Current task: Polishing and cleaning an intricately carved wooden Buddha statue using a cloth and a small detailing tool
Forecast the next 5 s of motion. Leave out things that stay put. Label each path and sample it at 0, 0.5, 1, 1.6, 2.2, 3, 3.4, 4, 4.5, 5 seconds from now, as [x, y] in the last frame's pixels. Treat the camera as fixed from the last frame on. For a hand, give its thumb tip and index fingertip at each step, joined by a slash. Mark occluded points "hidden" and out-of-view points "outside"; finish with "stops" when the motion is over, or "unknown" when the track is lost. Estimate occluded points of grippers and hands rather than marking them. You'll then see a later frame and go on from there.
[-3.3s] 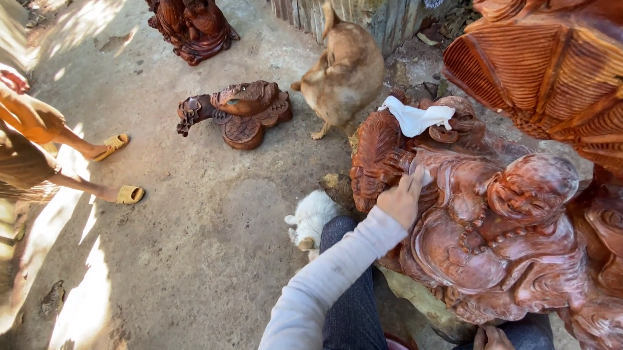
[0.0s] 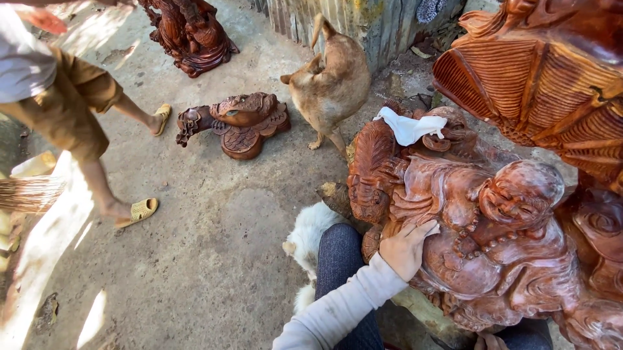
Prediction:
small folded gray sandpaper piece: [431, 229] [429, 230] [432, 228] [431, 231] [420, 243] [422, 239] [432, 236] [438, 235] [422, 248] [429, 225]
left hand: [423, 237]/[433, 221] [419, 236]/[434, 226] [419, 237]/[435, 221] [423, 241]/[436, 222] [412, 252]/[423, 231] [408, 246]/[423, 229] [418, 242]/[434, 227] [428, 232]/[445, 232] [400, 249]/[428, 240] [416, 229]/[435, 218]

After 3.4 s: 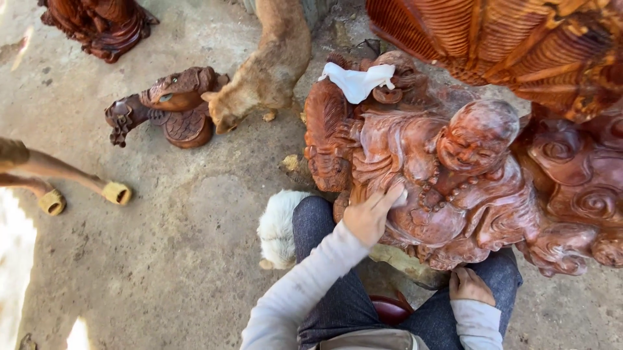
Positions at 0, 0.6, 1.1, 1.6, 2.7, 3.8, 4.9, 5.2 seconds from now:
small folded gray sandpaper piece: [399, 197] [405, 195] [391, 211] [395, 186] [420, 294] [398, 289] [377, 244] [368, 237]
left hand: [386, 205]/[399, 188] [394, 193]/[411, 190] [370, 217]/[395, 203] [382, 193]/[399, 178] [418, 296]/[415, 292] [392, 282]/[388, 277] [371, 260]/[377, 261] [374, 261]/[378, 259]
right hand: [454, 274]/[456, 275] [452, 274]/[454, 276] [451, 275]/[452, 272] [451, 273]/[453, 276] [428, 300]/[431, 284] [390, 287]/[393, 280] [376, 241]/[384, 249] [368, 235]/[375, 244]

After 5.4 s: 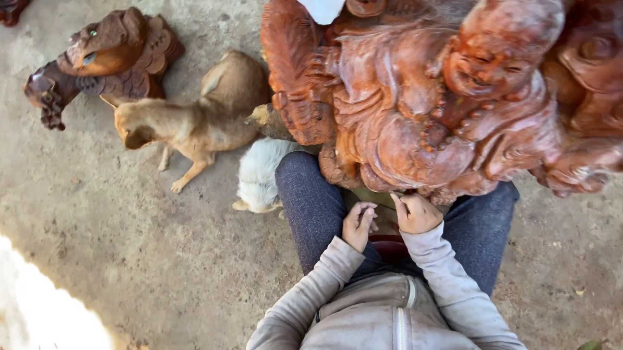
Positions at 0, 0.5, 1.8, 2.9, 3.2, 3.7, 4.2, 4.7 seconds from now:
small folded gray sandpaper piece: [396, 196] [460, 206] [437, 216] [429, 209] [439, 214] [435, 224] [597, 187] [570, 173]
right hand: [391, 193]/[401, 201] [450, 190]/[459, 201] [441, 200]/[443, 204] [433, 197]/[440, 205] [445, 201]/[448, 208] [435, 209]/[440, 216] [566, 179]/[571, 192] [567, 162]/[570, 166]

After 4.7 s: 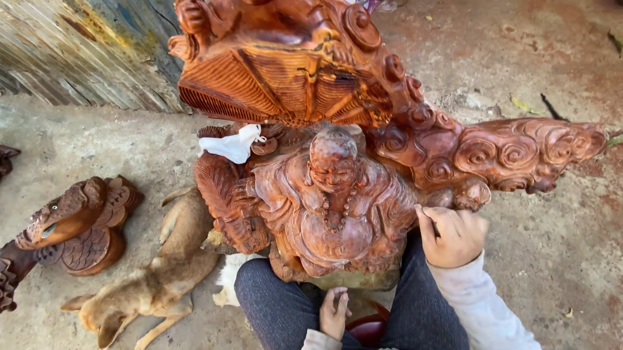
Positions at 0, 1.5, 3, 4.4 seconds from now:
small folded gray sandpaper piece: [425, 214] [387, 239] [398, 254] [288, 268]
left hand: [344, 293]/[346, 290] [349, 238]/[312, 208] [328, 243]/[310, 212] [284, 262]/[274, 258]
right hand: [420, 207]/[424, 209] [377, 233]/[380, 226] [391, 249]/[394, 244] [348, 301]/[345, 290]

